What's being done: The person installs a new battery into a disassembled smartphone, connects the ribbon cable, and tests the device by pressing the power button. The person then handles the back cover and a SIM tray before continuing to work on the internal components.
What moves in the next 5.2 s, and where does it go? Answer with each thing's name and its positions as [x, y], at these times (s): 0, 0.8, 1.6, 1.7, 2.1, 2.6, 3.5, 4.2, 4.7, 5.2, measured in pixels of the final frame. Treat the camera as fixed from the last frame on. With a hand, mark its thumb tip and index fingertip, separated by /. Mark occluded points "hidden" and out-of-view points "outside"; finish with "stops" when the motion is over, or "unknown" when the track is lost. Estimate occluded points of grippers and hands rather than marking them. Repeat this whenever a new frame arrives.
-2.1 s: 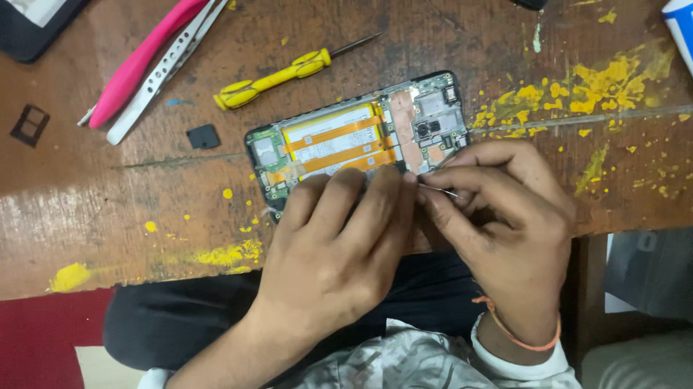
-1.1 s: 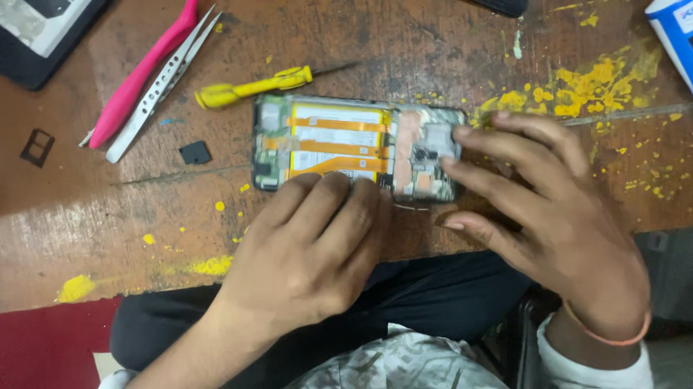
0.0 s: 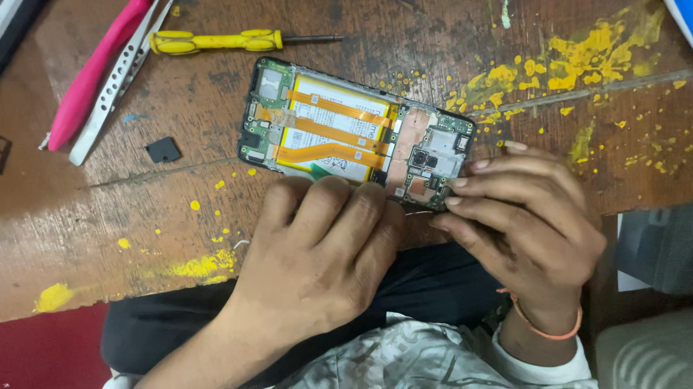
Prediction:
opened smartphone with exposed battery: [355, 134] [353, 134] [358, 134] [358, 134] [359, 136] [357, 137] [353, 138] [358, 138] [354, 130] [352, 116]
left hand: [375, 253]/[384, 209] [390, 245]/[391, 203] [396, 240]/[394, 200] [397, 240]/[394, 199] [396, 242]/[393, 204] [392, 245]/[388, 210] [404, 256]/[404, 204] [400, 251]/[406, 216] [400, 254]/[396, 220] [377, 264]/[367, 242]
right hand: [433, 222]/[458, 203] [418, 262]/[437, 221] [414, 258]/[436, 213] [418, 255]/[437, 211] [419, 253]/[438, 211] [428, 250]/[436, 213] [421, 248]/[440, 209] [424, 239]/[440, 210] [439, 234]/[452, 203] [463, 226]/[467, 205]

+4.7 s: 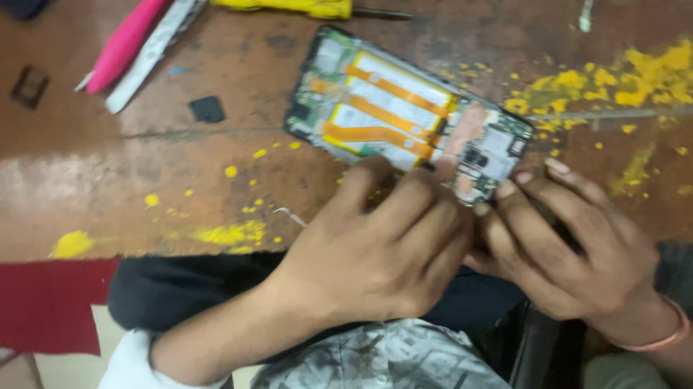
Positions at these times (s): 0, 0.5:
opened smartphone with exposed battery: [407, 117] [404, 102]
left hand: [446, 247]/[448, 212] [425, 254]/[417, 230]
right hand: [474, 233]/[493, 204] [492, 229]/[503, 207]

